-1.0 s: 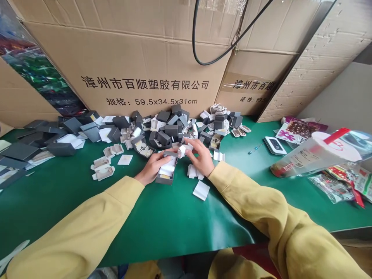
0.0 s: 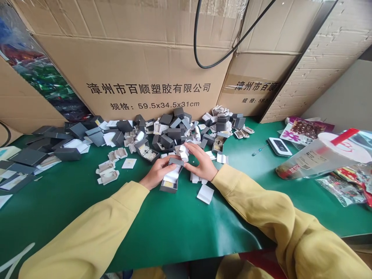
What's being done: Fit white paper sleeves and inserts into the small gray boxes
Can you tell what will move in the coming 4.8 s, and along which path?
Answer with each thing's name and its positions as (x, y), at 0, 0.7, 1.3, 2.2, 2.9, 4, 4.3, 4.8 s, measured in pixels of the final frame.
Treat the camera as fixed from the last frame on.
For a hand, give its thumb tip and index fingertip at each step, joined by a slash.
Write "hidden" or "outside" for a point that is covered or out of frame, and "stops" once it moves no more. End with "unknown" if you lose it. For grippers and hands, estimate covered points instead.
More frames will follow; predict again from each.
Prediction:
small gray box with white lining: (171, 176) (166, 172) (163, 166) (169, 170) (176, 161) (175, 158) (174, 158) (172, 155)
left hand: (177, 165)/(182, 159) (169, 158)/(177, 153) (165, 154)/(175, 154) (172, 159)/(179, 155) (176, 152)/(180, 146) (181, 165)/(178, 145) (179, 167)/(179, 147) (175, 161)/(174, 151)
right hand: (186, 164)/(184, 145) (188, 158)/(182, 146) (186, 162)/(179, 152) (187, 160)/(185, 143) (189, 160)/(192, 140) (186, 160)/(185, 145) stops

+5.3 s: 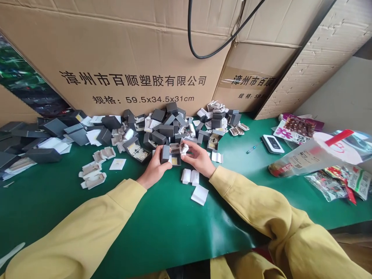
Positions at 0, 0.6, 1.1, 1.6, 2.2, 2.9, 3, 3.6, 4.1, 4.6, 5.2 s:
small gray box with white lining: (167, 155) (169, 153) (170, 152) (169, 150) (172, 150) (176, 151) stops
folded white paper sleeve: (184, 148) (178, 153) (179, 155) (177, 154) (180, 156) (180, 159) (180, 159) (180, 160) hidden hidden (178, 159)
left hand: (171, 164)/(170, 151) (174, 161)/(170, 146) (176, 160)/(170, 146) (174, 155)/(169, 144) (176, 158)/(172, 143) (176, 157)/(174, 143) (176, 158)/(174, 143) (176, 158)/(175, 143) (177, 159)/(176, 143) (176, 157)/(175, 143) (175, 157)/(174, 143)
right hand: (183, 157)/(181, 142) (178, 162)/(181, 150) (179, 162)/(180, 156) (180, 161)/(177, 159) (178, 160)/(179, 152) (180, 163)/(177, 160) (180, 164)/(177, 161) (178, 163)/(175, 160) (179, 163)/(176, 163) (177, 162)/(175, 160) (175, 163)/(175, 161)

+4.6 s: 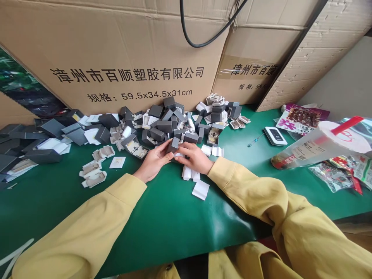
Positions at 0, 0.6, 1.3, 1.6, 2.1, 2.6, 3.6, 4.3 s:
right hand: (176, 159)/(174, 156) (174, 160)/(174, 157) (175, 159)/(174, 155) (174, 160)/(174, 159) (176, 160)/(176, 155) (177, 161)/(173, 158) (179, 148)/(177, 148) (178, 154)/(176, 151)

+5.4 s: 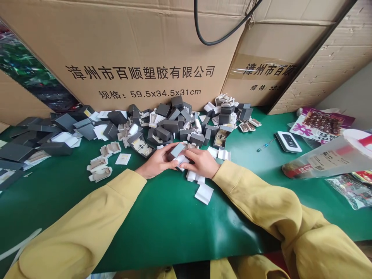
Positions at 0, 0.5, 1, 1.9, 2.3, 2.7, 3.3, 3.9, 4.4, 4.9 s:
left hand: (180, 162)/(182, 144) (180, 164)/(181, 144) (181, 161)/(182, 143) (180, 162)/(183, 143) (179, 162)/(183, 143) (178, 157)/(183, 145) (178, 157)/(184, 146) (177, 154)/(180, 142) stops
right hand: (180, 167)/(180, 155) (180, 166)/(182, 157) (181, 162)/(180, 158) (181, 164)/(180, 162) (179, 166)/(181, 163) (178, 176)/(178, 159) (177, 180)/(175, 160) (175, 172)/(175, 159) (175, 168)/(176, 159) (177, 169)/(177, 156)

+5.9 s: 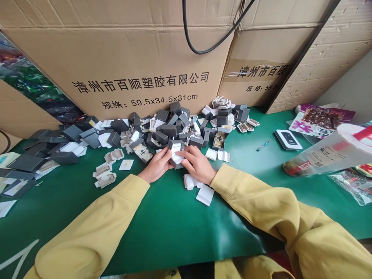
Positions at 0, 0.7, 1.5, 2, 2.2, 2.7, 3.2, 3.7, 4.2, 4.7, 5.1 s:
small gray box with white lining: (176, 153) (172, 157) (173, 155) (178, 153) (178, 154) (180, 155) (212, 114) hidden hidden hidden hidden
small gray box with patterned interior: hidden hidden hidden hidden hidden hidden hidden hidden hidden (187, 123) (167, 143)
left hand: (172, 150)/(178, 146) (175, 153)/(177, 145) (167, 152)/(170, 139) (176, 159)/(176, 145) (178, 162)/(174, 145) (184, 165)/(179, 148) (213, 123)/(214, 107) (189, 156)/(197, 157) (174, 162)/(180, 168) (168, 151)/(173, 145) (158, 146)/(164, 141)
right hand: (182, 162)/(176, 154) (182, 160)/(176, 154) (180, 163)/(179, 153) (176, 165)/(178, 153) (174, 164)/(177, 154) (181, 158)/(182, 153) (222, 115)/(224, 117) (218, 124)/(210, 122) (183, 142)/(182, 137) (189, 114)/(186, 122) (173, 141)/(172, 137)

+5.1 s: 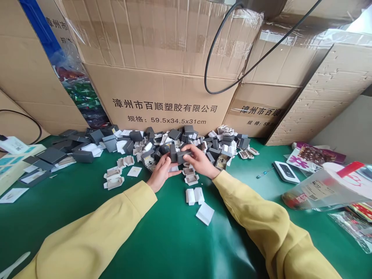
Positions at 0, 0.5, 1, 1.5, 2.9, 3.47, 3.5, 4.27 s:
small gray box with patterned interior: (178, 155) (179, 161) (173, 164) (174, 165) (162, 162) (170, 168) (170, 168) (172, 172)
left hand: (170, 157)/(174, 154) (177, 168)/(177, 153) (167, 159)/(172, 153) (168, 159)/(176, 154) (159, 154)/(172, 154) (168, 159)/(179, 161) stops
right hand: (184, 154)/(183, 151) (180, 168)/(178, 156) (197, 153)/(199, 149) (193, 163)/(198, 163) (199, 198)/(201, 185) (204, 217)/(198, 210) (204, 219)/(197, 213) (211, 213)/(203, 208)

